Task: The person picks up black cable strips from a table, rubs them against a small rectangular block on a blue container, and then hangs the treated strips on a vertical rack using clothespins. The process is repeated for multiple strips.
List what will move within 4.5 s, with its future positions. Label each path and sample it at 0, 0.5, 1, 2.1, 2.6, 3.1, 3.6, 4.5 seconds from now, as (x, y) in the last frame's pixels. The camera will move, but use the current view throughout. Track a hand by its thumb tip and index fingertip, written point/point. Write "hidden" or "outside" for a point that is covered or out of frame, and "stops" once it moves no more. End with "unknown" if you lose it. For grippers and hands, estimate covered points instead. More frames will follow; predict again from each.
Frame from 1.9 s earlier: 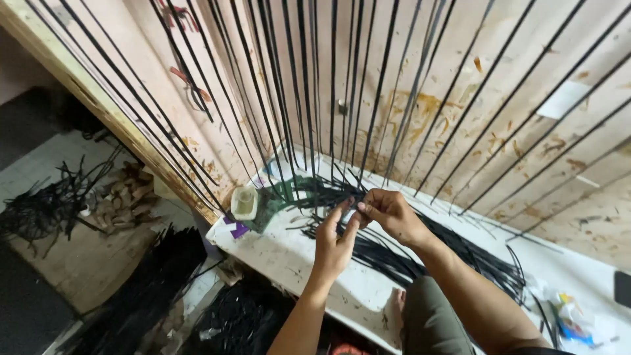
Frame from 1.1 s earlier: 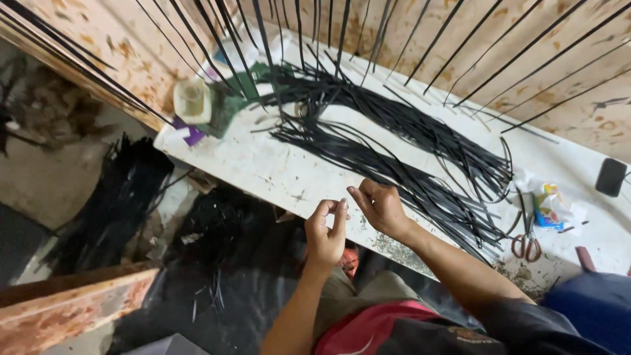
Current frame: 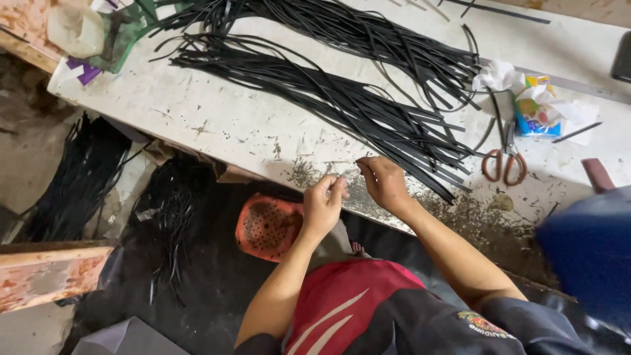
long flat black strip: hidden hidden hidden (361, 99) (385, 97) (446, 120) (610, 176) outside
left hand: (343, 179)/(346, 192) (341, 148)/(343, 154) (347, 139)/(346, 148) (351, 100)/(351, 91) (379, 97)/(382, 91) (437, 115)/(442, 114) (600, 175)/(608, 173) outside
right hand: (358, 164)/(358, 166) (352, 138)/(352, 134) (360, 139)/(364, 136) (372, 105)/(374, 99) (387, 109)/(394, 95) (450, 129)/(457, 122) (607, 182)/(614, 179) outside

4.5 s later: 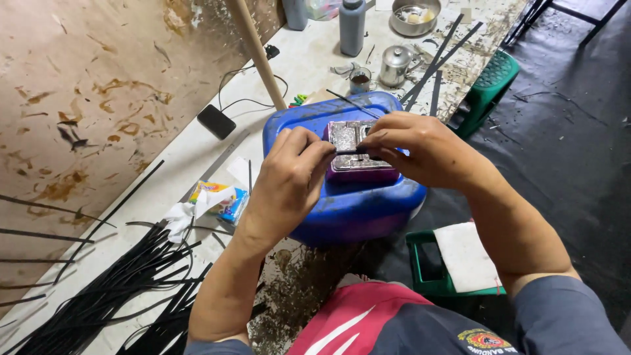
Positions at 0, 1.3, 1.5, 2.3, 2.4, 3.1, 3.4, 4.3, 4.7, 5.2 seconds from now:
long flat black strip: (346, 152) (358, 137) (368, 137) (374, 139) stops
left hand: (331, 153)/(332, 152) (341, 139)/(345, 138) (353, 138)/(357, 138) (353, 145)/(359, 143) stops
right hand: (373, 149)/(365, 152) (379, 134)/(375, 138) (389, 133)/(385, 139) (400, 136)/(396, 140) (397, 134)/(393, 136) (396, 134)/(392, 136) (394, 133)/(391, 139) (394, 135)/(391, 139) (406, 134)/(401, 140) (399, 133)/(394, 140)

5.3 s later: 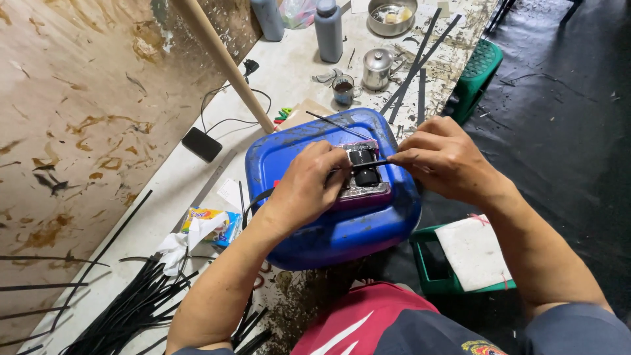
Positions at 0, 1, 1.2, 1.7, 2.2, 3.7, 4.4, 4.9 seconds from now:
right hand: (398, 160)/(391, 165) (378, 160)/(375, 166) (392, 158)/(388, 165) (395, 159)/(394, 164) (389, 159)/(386, 163) (374, 162)/(371, 167) (392, 159)/(392, 164) (377, 160)/(379, 165)

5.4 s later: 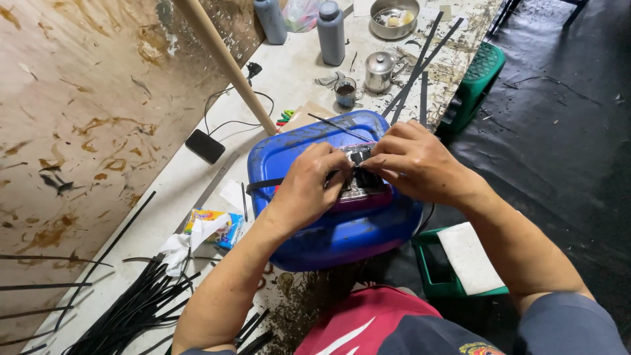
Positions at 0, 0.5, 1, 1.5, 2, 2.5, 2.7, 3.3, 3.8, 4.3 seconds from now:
right hand: (369, 165)/(370, 169) (366, 166)/(368, 168) (365, 165)/(368, 168) (371, 166)/(372, 168) (381, 163)/(382, 166) (389, 161)/(392, 166) (365, 163)/(365, 169) stops

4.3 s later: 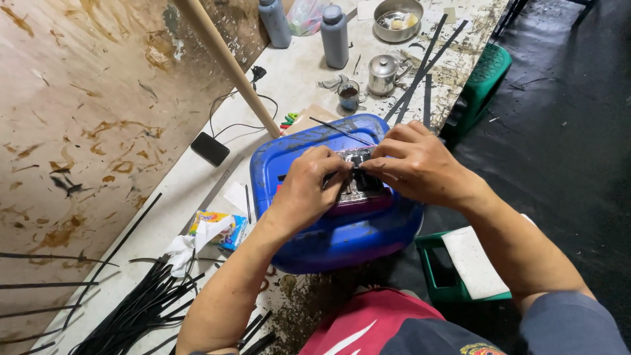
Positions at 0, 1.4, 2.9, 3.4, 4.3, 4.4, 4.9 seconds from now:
long flat black strip: (357, 169) (361, 168) (409, 166) (425, 201) outside outside outside
left hand: (344, 173)/(350, 174) (336, 174)/(348, 171) (360, 177)/(365, 157) (407, 216)/(405, 224) outside outside outside
right hand: (366, 168)/(369, 170) (385, 159)/(378, 167) (431, 164)/(419, 168) (444, 206)/(432, 207) outside outside outside

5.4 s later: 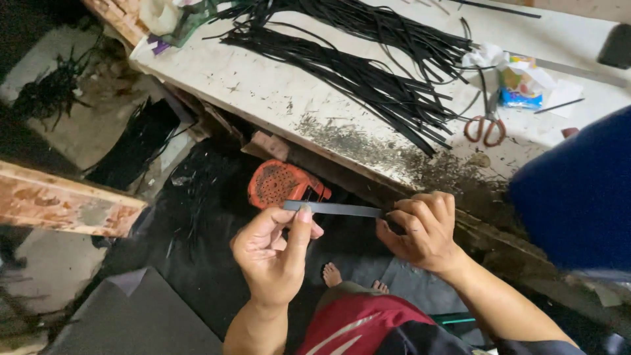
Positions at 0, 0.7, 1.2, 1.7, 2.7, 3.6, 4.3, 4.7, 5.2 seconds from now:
long flat black strip: (365, 211) (276, 189) (243, 185) (232, 172) (142, 10) outside outside outside outside
left hand: (305, 213)/(307, 222) (169, 201)/(172, 218) (98, 205)/(101, 220) (82, 202)/(85, 215) (98, 115)/(116, 127) (94, 18)/(107, 29) outside outside unknown
right hand: (379, 215)/(394, 217) (315, 191)/(324, 193) (298, 185)/(303, 184) (290, 168)/(298, 167) outside outside outside outside outside

